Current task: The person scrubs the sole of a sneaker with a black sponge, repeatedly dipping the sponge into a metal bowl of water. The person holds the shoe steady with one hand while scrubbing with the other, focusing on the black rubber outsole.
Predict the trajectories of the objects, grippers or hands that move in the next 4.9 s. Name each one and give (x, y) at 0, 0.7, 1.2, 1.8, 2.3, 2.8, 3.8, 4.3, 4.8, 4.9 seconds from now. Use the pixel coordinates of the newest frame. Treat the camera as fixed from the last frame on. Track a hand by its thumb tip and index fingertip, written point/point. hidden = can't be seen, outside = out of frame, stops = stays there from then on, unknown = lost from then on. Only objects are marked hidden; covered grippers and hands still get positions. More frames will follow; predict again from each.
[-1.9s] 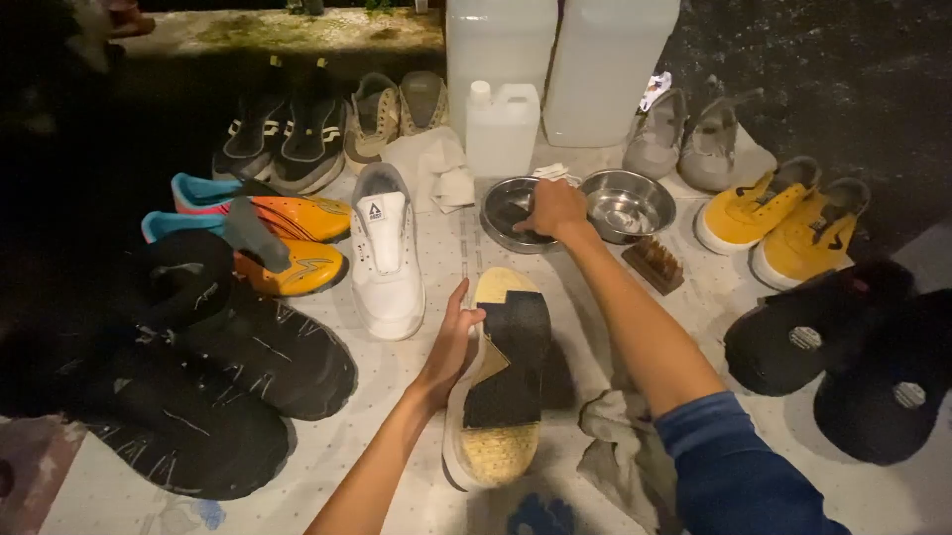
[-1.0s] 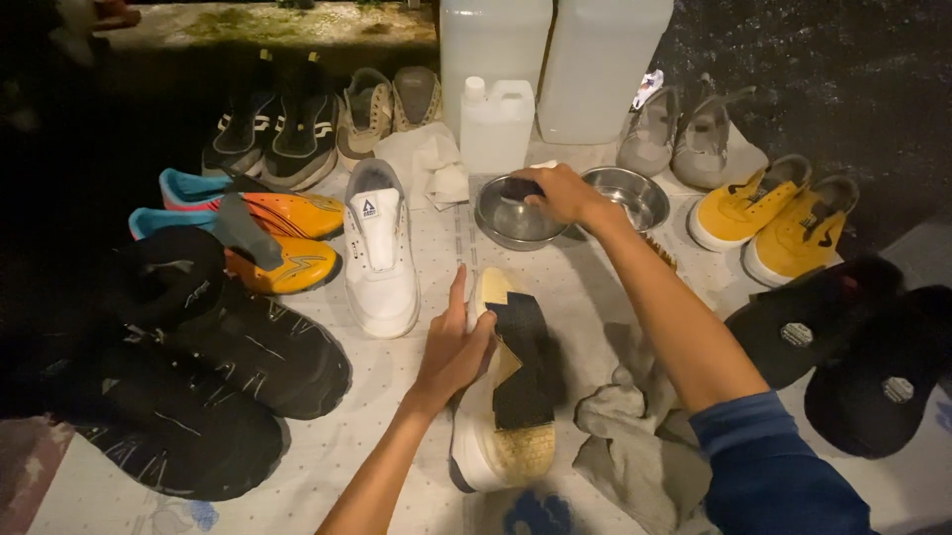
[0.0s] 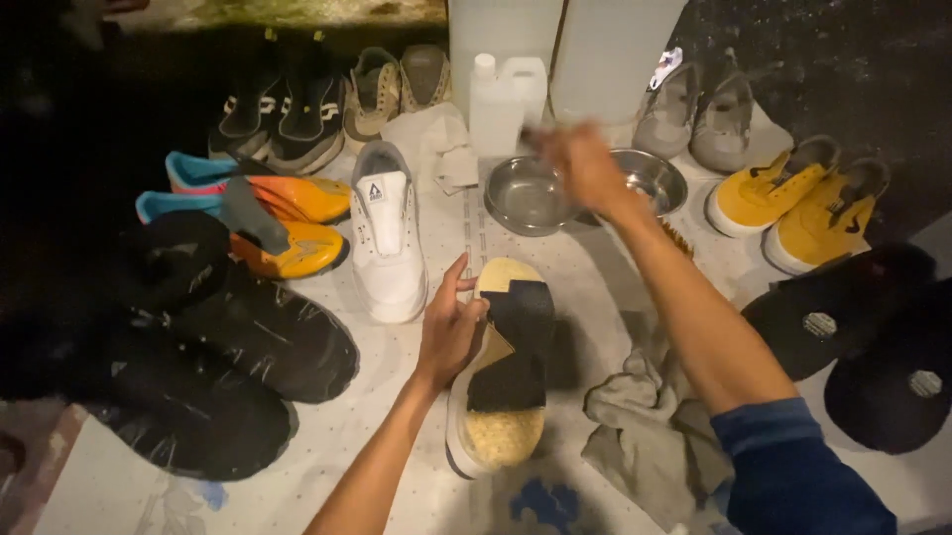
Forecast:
black scrubbing sponge (brush): (535, 141) (533, 174) (534, 148) (533, 161) (560, 114) (545, 89) (571, 16) (535, 117) (704, 16) (538, 160)
right hand: (541, 151)/(529, 142) (540, 185)/(524, 168) (550, 163)/(543, 167) (547, 173)/(528, 157) (571, 148)/(561, 101) (564, 96)/(547, 76) (576, 66)/(568, 28) (540, 161)/(536, 146) outside (543, 170)/(530, 154)

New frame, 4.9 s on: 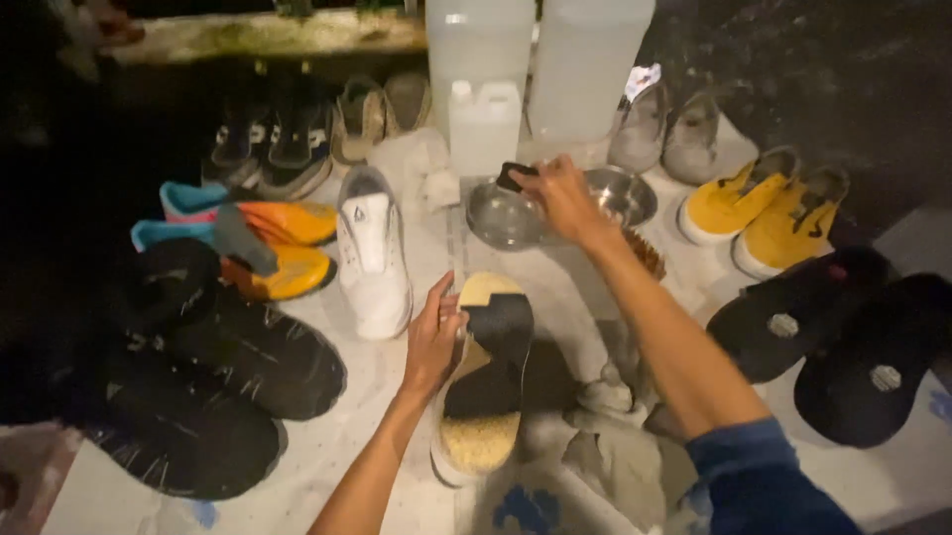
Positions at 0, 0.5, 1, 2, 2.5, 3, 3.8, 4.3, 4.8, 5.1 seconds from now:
black scrubbing sponge (brush): (518, 177) (522, 165) (556, 176) (613, 194) (616, 191) (627, 154) (626, 168) (620, 172) stops
right hand: (523, 186)/(511, 172) (541, 157)/(532, 147) unknown

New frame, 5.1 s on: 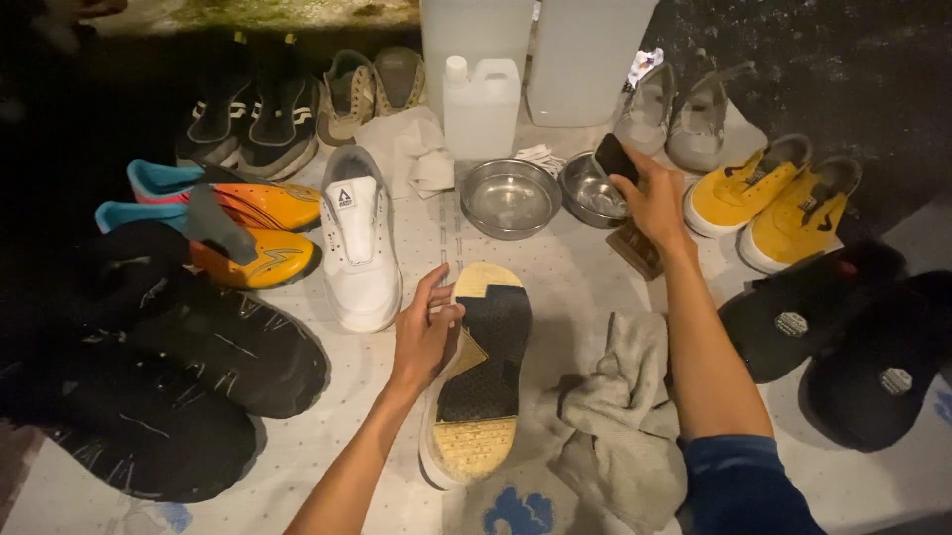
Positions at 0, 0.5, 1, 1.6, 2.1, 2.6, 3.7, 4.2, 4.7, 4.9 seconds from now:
black scrubbing sponge (brush): (616, 160) (684, 34) (643, 39) (664, 30) (685, 22) (629, 137) (624, 151) (623, 168) (555, 298) (530, 333)
right hand: (609, 173)/(621, 140) (653, 97)/(657, 72) (655, 94)/(645, 42) unknown

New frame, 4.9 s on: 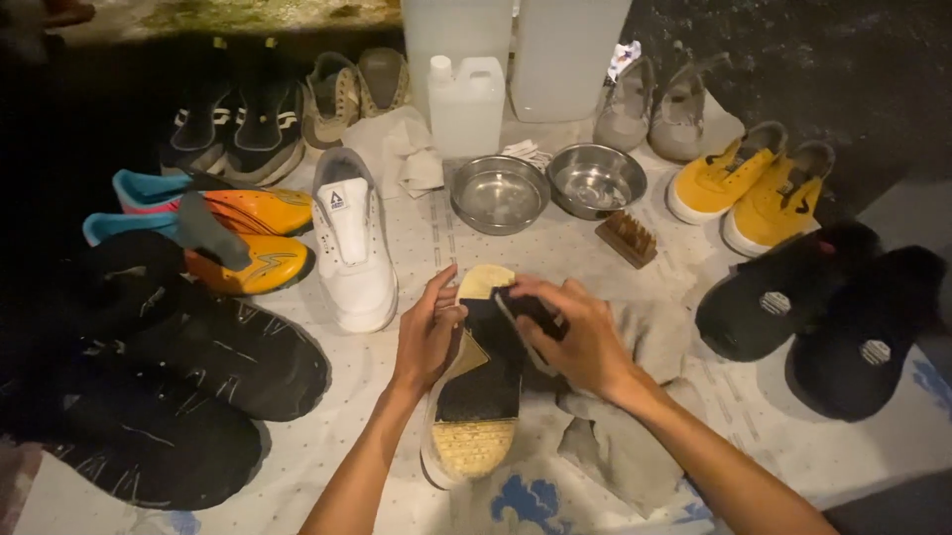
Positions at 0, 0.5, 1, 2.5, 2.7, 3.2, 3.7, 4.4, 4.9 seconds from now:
black scrubbing sponge (brush): (530, 322) (526, 324) (526, 335) (523, 365) (546, 312) (536, 327) (533, 316) (533, 319) (541, 311)
right hand: (514, 319)/(507, 284) (540, 367)/(506, 301) (524, 396)/(511, 315) (520, 401)/(509, 328) (529, 345)/(530, 285) (527, 359)/(535, 283) (521, 337)/(517, 281) (522, 343)/(520, 290) (528, 331)/(526, 275)

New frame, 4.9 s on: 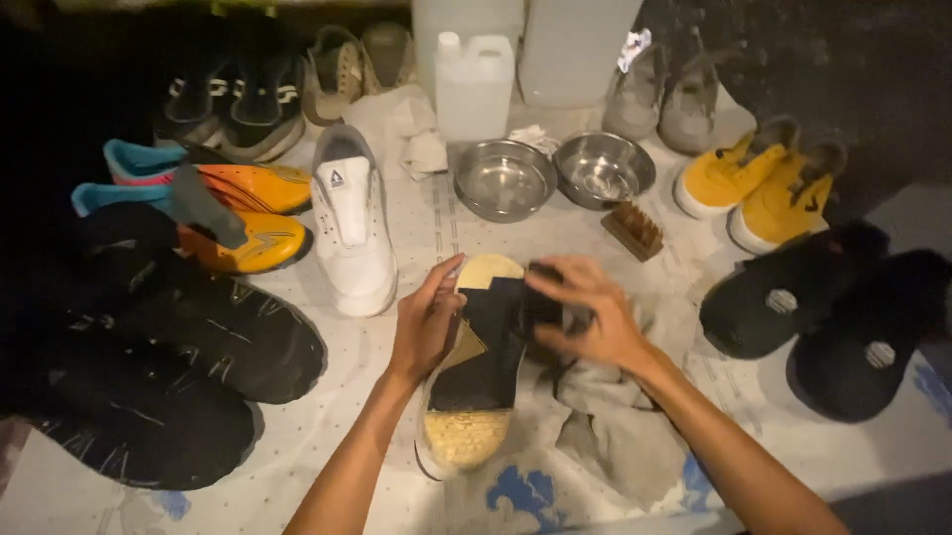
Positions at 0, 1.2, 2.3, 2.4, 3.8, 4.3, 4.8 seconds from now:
black scrubbing sponge (brush): (543, 302) (535, 269) (520, 265) (511, 296) (514, 309) stops
left hand: (456, 292)/(462, 258) (458, 296)/(465, 260) (458, 299)/(464, 261) (459, 298)/(464, 258) (461, 298)/(454, 245) outside/(445, 476) outside/(471, 445)
right hand: (529, 322)/(528, 265) (525, 300)/(524, 252) (508, 305)/(503, 250) (502, 320)/(493, 267) (498, 347)/(499, 291) stops

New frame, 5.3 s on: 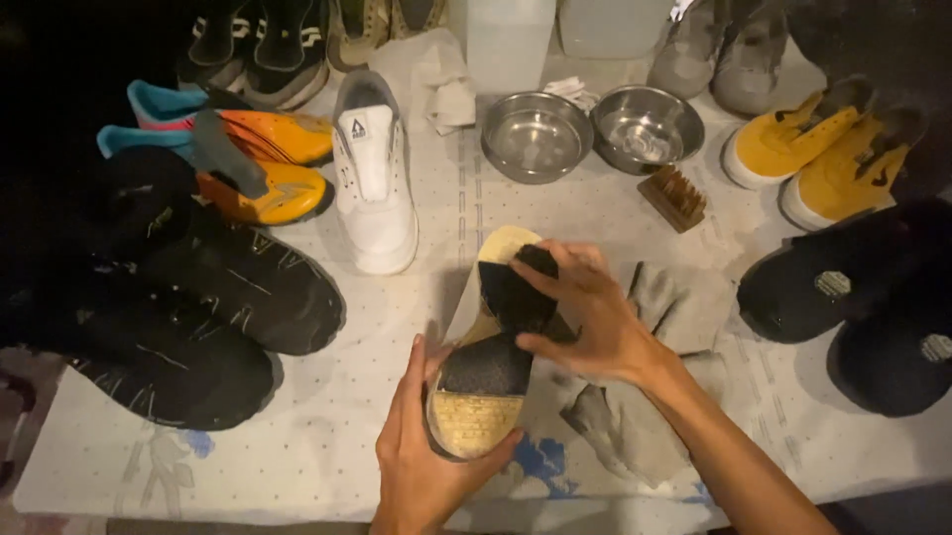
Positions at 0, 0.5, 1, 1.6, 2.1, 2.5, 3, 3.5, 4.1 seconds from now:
black scrubbing sponge (brush): (534, 291) (549, 282) (539, 308) (549, 329) (539, 340) (557, 301) (544, 354) (549, 345) (542, 342)
left hand: (514, 430)/(413, 338) (521, 426)/(406, 357) (520, 424)/(407, 355) (516, 427)/(438, 361) (516, 423)/(445, 377) (520, 423)/(451, 378) (518, 424)/(446, 379) stops
right hand: (520, 340)/(513, 264) (531, 316)/(535, 258) (531, 347)/(530, 279) (537, 366)/(541, 321) (533, 376)/(523, 304) (540, 345)/(541, 281) (540, 390)/(534, 315) (531, 398)/(528, 322) (530, 388)/(527, 318)

